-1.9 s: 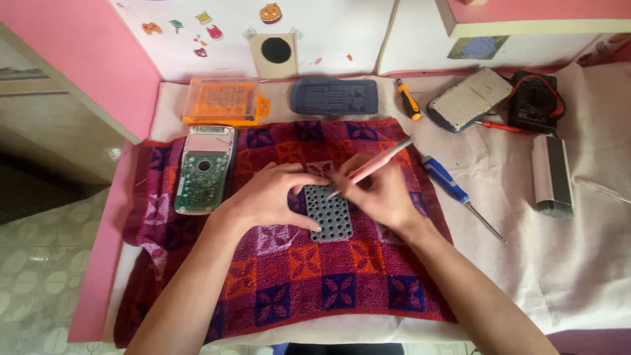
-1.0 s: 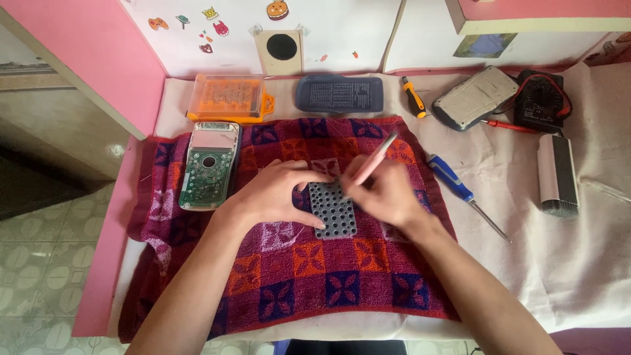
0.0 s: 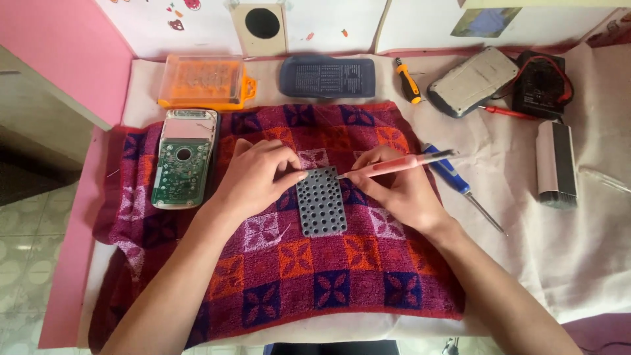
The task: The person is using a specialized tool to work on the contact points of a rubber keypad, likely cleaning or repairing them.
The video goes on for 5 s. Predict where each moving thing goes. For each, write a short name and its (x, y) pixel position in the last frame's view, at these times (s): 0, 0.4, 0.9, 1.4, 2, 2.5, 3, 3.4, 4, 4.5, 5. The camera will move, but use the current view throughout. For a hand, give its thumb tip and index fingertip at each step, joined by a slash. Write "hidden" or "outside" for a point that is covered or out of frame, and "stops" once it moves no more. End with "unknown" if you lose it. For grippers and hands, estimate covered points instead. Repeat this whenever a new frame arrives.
pink pen-shaped tool: (396, 165) (388, 159) (405, 161) (401, 156) (391, 160) (375, 164) (375, 166) (376, 157) stops
left hand: (300, 176)/(297, 170) (298, 164)/(298, 159) (317, 251)/(321, 170) (312, 258)/(322, 172) (333, 237)/(324, 169) stops
right hand: (349, 179)/(354, 171) (351, 179)/(349, 170) (368, 189)/(365, 186) (368, 181)/(365, 179) (347, 170)/(349, 172) (339, 185)/(336, 176) (339, 186)/(336, 179) (341, 179)/(338, 173) (340, 182)/(337, 178) (343, 179)/(342, 175) (345, 179)/(342, 175)

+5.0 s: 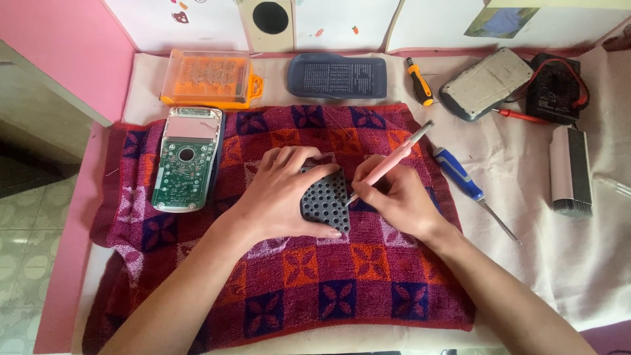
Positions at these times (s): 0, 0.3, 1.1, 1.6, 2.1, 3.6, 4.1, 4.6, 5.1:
left hand: (338, 242)/(332, 171) (337, 243)/(331, 172) (327, 249)/(329, 175) (330, 249)/(331, 175) (330, 246)/(330, 174) stops

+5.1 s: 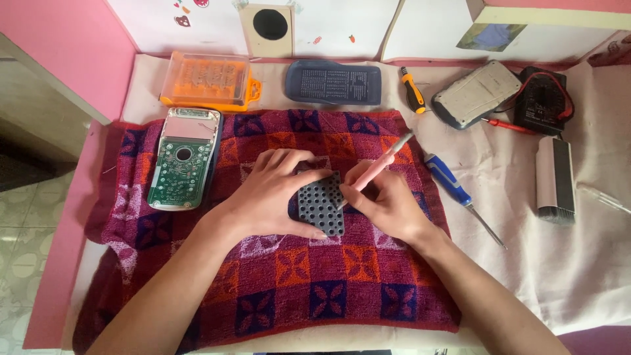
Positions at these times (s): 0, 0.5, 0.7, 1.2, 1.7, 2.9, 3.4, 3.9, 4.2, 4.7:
right hand: (341, 188)/(341, 186) (342, 189)/(342, 185) (342, 189)/(342, 187) (343, 187)/(343, 183) (341, 190)/(342, 188) (345, 190)/(344, 186) (343, 195)/(344, 192) (345, 191)/(345, 189) (343, 191)/(344, 190) (344, 195)/(351, 201)

